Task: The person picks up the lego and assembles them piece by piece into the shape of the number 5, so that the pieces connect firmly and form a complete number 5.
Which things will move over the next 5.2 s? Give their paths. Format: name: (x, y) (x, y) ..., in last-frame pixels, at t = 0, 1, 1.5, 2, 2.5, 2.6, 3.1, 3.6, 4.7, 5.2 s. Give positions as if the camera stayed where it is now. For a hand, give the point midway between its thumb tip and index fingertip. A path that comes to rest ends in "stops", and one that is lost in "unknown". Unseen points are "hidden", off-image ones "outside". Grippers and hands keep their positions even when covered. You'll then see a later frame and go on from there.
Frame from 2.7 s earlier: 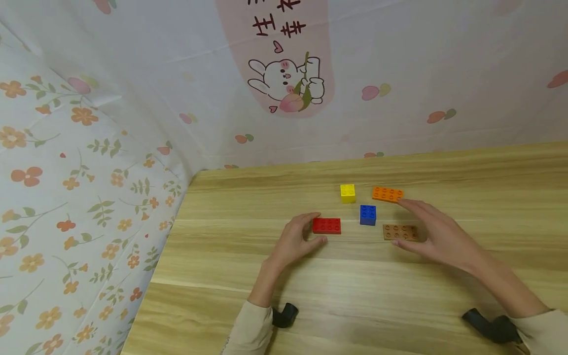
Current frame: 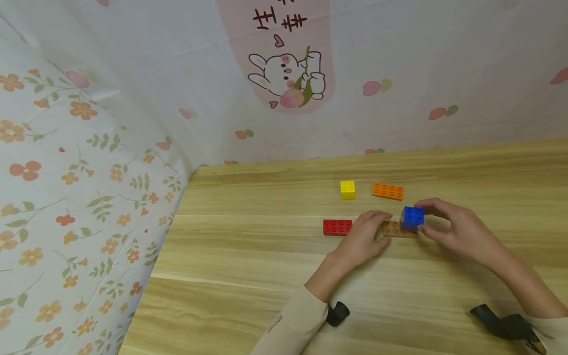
right hand: (421, 219) (423, 223) (423, 226) (422, 228) stops

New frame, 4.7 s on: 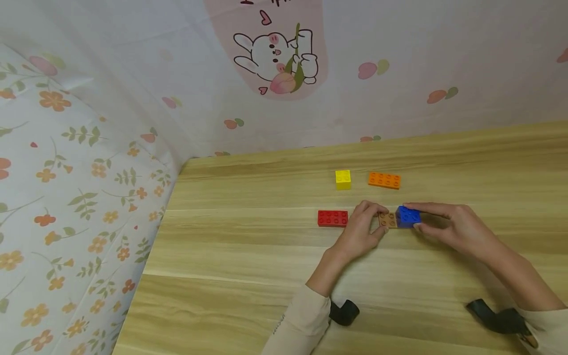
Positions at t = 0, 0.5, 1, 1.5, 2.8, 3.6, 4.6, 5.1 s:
red rectangular lego brick: (333, 219) (333, 219) (333, 219) (333, 219) (333, 219) (333, 219) (332, 209) (361, 196)
blue square lego brick: (408, 217) (408, 216) (408, 215) (407, 216) (406, 218) (406, 218) (406, 218) (398, 224)
brown flat lego plate: (391, 221) (391, 220) (391, 221) (391, 222) (391, 222) hidden hidden (382, 227)
right hand: (416, 218) (416, 218) (414, 218) (409, 216) (390, 185) (355, 206) (346, 212) (375, 199)

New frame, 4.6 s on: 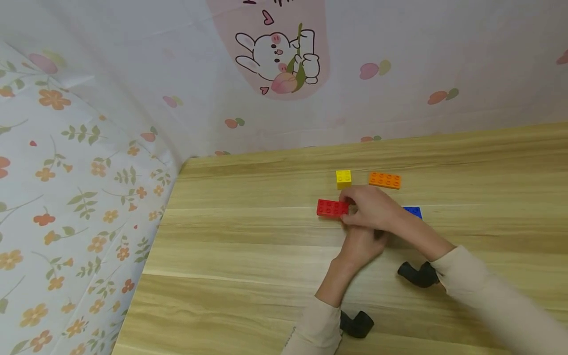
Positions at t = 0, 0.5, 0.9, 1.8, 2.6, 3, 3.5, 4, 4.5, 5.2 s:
red rectangular lego brick: (333, 209) (362, 197) (377, 203) (382, 216) stops
blue square lego brick: (413, 214) (399, 225) (387, 227) (387, 233) stops
left hand: (391, 223) (384, 228) (373, 226) (374, 215) (373, 220) stops
right hand: (347, 213) (376, 200) (393, 207) (402, 219) (400, 223) stops

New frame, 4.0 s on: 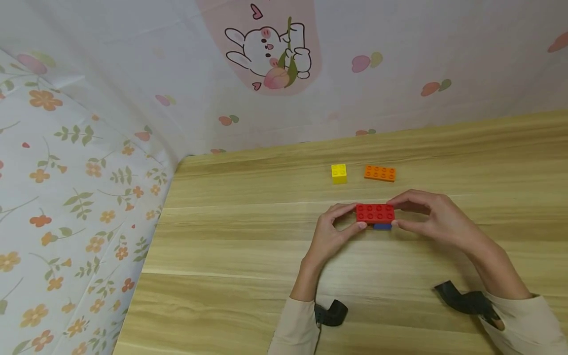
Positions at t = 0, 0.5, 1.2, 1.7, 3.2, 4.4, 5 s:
yellow square lego brick: (339, 174) (339, 174) (339, 174) (339, 174) (339, 173) (342, 179) (345, 187)
left hand: (367, 215) (366, 215) (366, 215) (366, 215) (339, 172) (345, 181) (347, 189)

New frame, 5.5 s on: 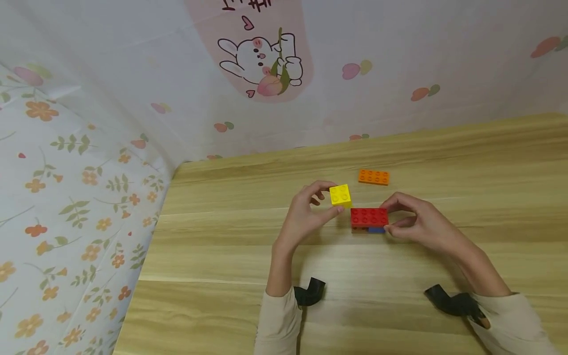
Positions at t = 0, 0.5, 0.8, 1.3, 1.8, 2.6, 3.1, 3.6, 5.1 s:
yellow square lego brick: (340, 196) (351, 203) (353, 205) (356, 207) (360, 211) stops
left hand: (344, 198) (354, 206) (356, 208) (358, 210) (362, 213) (357, 200) (363, 208) stops

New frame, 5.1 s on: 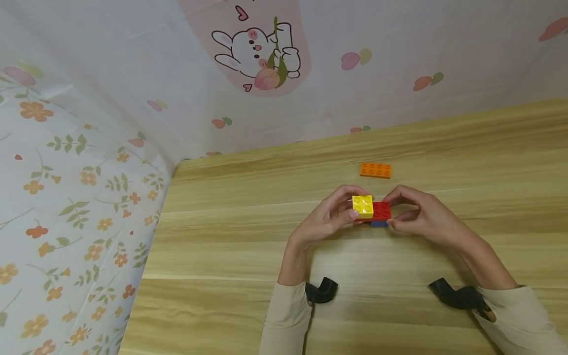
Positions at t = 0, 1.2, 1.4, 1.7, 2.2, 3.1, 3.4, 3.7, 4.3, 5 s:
orange flat lego plate: (375, 171) (375, 171) (375, 171) (375, 171) (375, 171) (376, 171) (383, 171) (389, 170) (382, 180) (375, 192)
left hand: (366, 205) (367, 204) (367, 204) (367, 204) (366, 203) (366, 202) (366, 201) (359, 191) (359, 182) (359, 183)

